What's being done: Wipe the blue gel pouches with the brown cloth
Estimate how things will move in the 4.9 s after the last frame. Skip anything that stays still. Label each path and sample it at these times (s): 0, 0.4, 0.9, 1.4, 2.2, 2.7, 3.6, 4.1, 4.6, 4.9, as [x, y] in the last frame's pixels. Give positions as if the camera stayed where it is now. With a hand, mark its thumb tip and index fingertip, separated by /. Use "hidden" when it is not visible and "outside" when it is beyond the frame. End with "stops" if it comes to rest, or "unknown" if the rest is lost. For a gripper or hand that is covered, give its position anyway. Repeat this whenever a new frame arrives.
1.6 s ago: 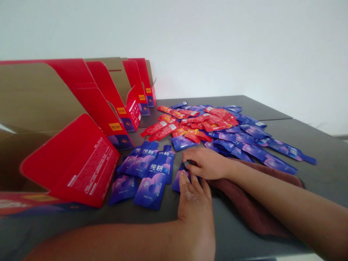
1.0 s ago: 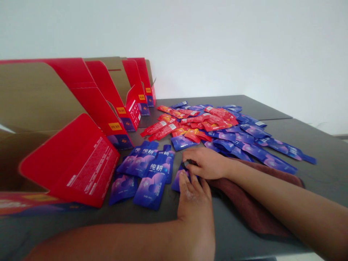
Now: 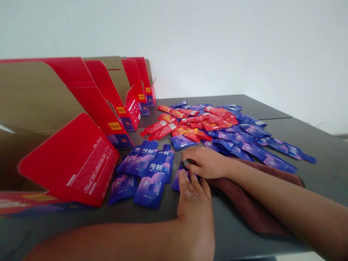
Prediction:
right hand: [187, 165]/[186, 167] [188, 161]/[188, 161] [189, 159]/[189, 160] [188, 159]/[188, 160] [188, 162]/[187, 163] [188, 160]/[188, 161] [187, 165]/[187, 166] [188, 158]/[187, 158] [187, 163]/[187, 164] [189, 158]/[189, 158]

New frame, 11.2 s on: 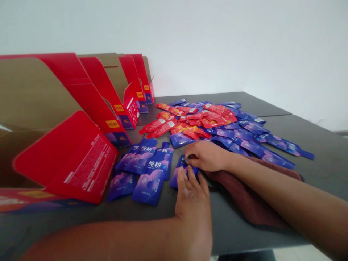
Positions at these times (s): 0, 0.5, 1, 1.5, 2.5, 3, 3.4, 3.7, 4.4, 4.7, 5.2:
right hand: [190, 160]/[190, 162] [191, 158]/[191, 160] [192, 153]/[193, 154] [192, 152]/[189, 152] [193, 161]/[192, 164] [194, 156]/[195, 159] [194, 157]/[193, 159] [190, 161]/[184, 160] stops

